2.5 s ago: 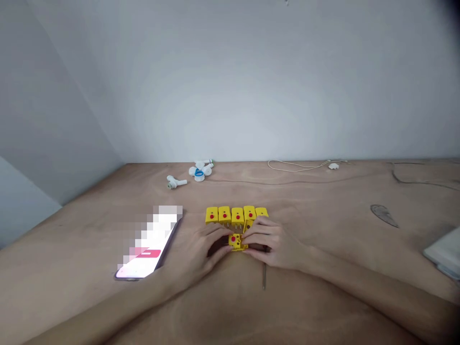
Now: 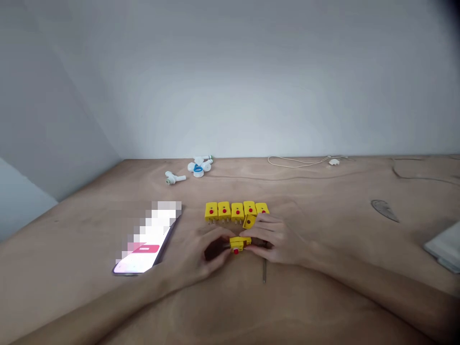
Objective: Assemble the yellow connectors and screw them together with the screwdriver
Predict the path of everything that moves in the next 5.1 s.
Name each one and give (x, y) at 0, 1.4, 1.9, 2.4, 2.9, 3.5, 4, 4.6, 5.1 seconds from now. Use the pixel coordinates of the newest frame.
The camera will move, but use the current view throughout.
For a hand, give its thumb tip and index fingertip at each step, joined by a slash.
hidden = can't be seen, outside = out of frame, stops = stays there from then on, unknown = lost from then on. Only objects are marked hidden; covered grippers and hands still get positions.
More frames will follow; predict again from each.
open yellow connector body with red dot: (239, 244) (236, 247) (233, 250) (232, 251) (233, 251) (232, 257) stops
yellow connector cover: (249, 221) (253, 222) (253, 224) (254, 223) (248, 228) (238, 235) (236, 235) (227, 235) (227, 233)
left hand: (230, 250)/(239, 243) (234, 255)/(236, 243) (231, 258)/(235, 245) (230, 260)/(237, 243) (229, 260)/(239, 243) (230, 268)/(235, 249) (227, 268)/(236, 247) (225, 256)/(225, 246) (228, 267)/(228, 248)
right hand: (247, 248)/(243, 240) (256, 228)/(252, 212) (260, 224)/(255, 216) (268, 229)/(265, 229) (261, 237)/(255, 237) (252, 239)/(247, 239) (266, 245)/(258, 243) (268, 252)/(260, 246) (266, 253)/(261, 246)

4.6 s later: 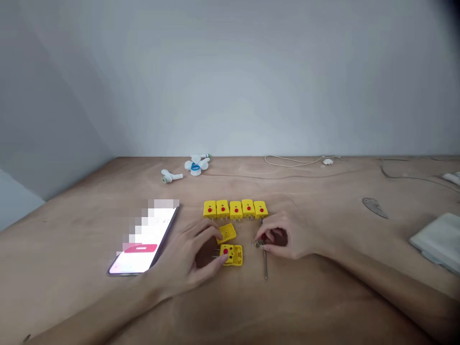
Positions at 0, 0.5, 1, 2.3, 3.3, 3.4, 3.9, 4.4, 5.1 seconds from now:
open yellow connector body with red dot: (231, 255) (231, 254) (232, 254) (234, 252) (235, 259) (235, 260) (234, 260) (237, 248) (235, 249)
yellow connector cover: (226, 233) (227, 231) (227, 231) (227, 231) (229, 229) (228, 230) (216, 235) (214, 233) (212, 241)
small translucent white insert: (259, 244) (261, 245) (259, 244) hidden hidden hidden hidden hidden (251, 239)
left hand: (224, 254)/(224, 244) (227, 264)/(227, 246) (225, 263)/(229, 247) (227, 262)/(232, 240) (227, 258)/(233, 242) (222, 251)/(231, 240) (215, 245)/(221, 246) (221, 263)/(232, 261) (221, 269)/(235, 263)
right hand: (266, 249)/(258, 244) (264, 250)/(259, 243) (257, 243)/(256, 245) (259, 244)/(260, 246) (260, 239)/(254, 244) (262, 242)/(247, 250) (256, 258)/(244, 262) (251, 258)/(247, 260) (253, 238)/(249, 239)

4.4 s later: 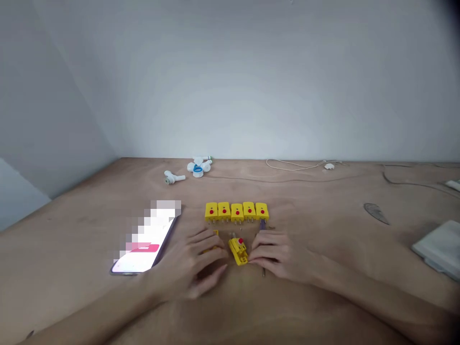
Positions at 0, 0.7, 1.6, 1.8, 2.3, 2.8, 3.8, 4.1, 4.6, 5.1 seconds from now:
small translucent white insert: hidden (253, 241) (247, 249) (242, 253) (239, 257) (237, 255) (240, 251) stops
left hand: (222, 265)/(233, 263) (222, 271)/(236, 265) (228, 264)/(240, 260) (231, 260)/(238, 258) (232, 259)/(240, 260) (233, 255)/(239, 257) (231, 258)/(240, 255) (232, 262)/(245, 258) stops
right hand: (252, 261)/(248, 263) (254, 241)/(250, 241) (249, 249)/(250, 251) (246, 251)/(248, 252) (241, 257)/(245, 256) (244, 258)/(238, 257) (251, 248)/(246, 252) (252, 249)/(248, 253) (257, 256)/(246, 254) (256, 255)/(246, 255)

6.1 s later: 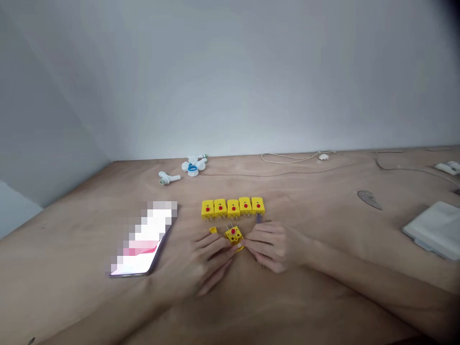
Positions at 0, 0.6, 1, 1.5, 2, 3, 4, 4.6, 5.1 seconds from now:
left hand: (229, 260)/(243, 252) (225, 258)/(241, 252) (225, 258)/(242, 250) (226, 257)/(242, 250) (224, 258)/(240, 250) (225, 257)/(243, 250) (224, 257)/(243, 249) (224, 255)/(239, 244) (223, 253)/(239, 239)
right hand: (254, 251)/(243, 249) (259, 217)/(262, 221) (256, 223)/(259, 225) (257, 219)/(258, 221) (254, 230)/(251, 231) (244, 238)/(243, 241) (251, 245)/(241, 248) (246, 244)/(240, 245) (244, 245)/(242, 245)

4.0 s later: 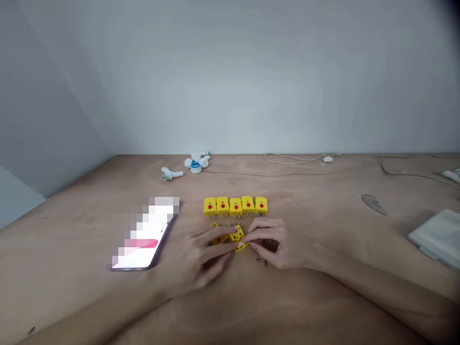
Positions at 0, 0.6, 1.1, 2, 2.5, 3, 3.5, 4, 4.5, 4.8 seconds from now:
small screwdriver with purple and red handle: (265, 263) (265, 263) (265, 263) (265, 263) (265, 263) (265, 263) (265, 263) (265, 263) (265, 238) (267, 235)
left hand: (225, 255)/(245, 248) (225, 253)/(241, 243) (224, 251)/(241, 238) (225, 251)/(241, 244) stops
right hand: (252, 245)/(242, 247) (248, 243)/(242, 244) (246, 244)/(243, 244) (246, 247)/(245, 246) (248, 248)/(245, 247) (247, 248)/(245, 247) (248, 247)/(244, 248) (251, 241)/(249, 241) (261, 226)/(258, 222) (264, 227)/(260, 222)

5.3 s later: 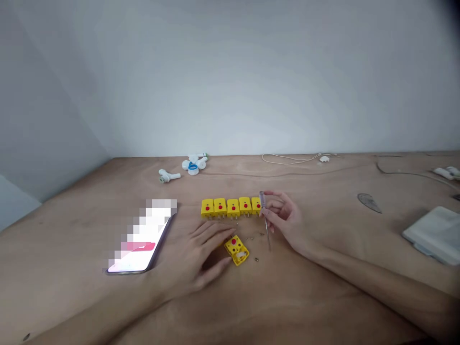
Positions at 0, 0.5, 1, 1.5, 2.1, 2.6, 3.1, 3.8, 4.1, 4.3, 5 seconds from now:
small screwdriver with purple and red handle: (265, 218) (265, 221) (265, 224) (262, 226) (261, 229) (262, 226) (258, 224) (262, 223) (263, 227) (261, 224) (265, 228)
left hand: (227, 257)/(241, 234) (231, 257)/(238, 240) (232, 260)/(234, 244) stops
right hand: (262, 210)/(263, 196) (268, 219)/(263, 215) (268, 225)/(263, 219) (264, 228)/(260, 222) (259, 232)/(257, 226) (255, 231)/(259, 226) (261, 224)/(253, 226) (260, 225)/(255, 225) (255, 233)/(257, 229) (259, 228)/(254, 226) (259, 233)/(261, 232)

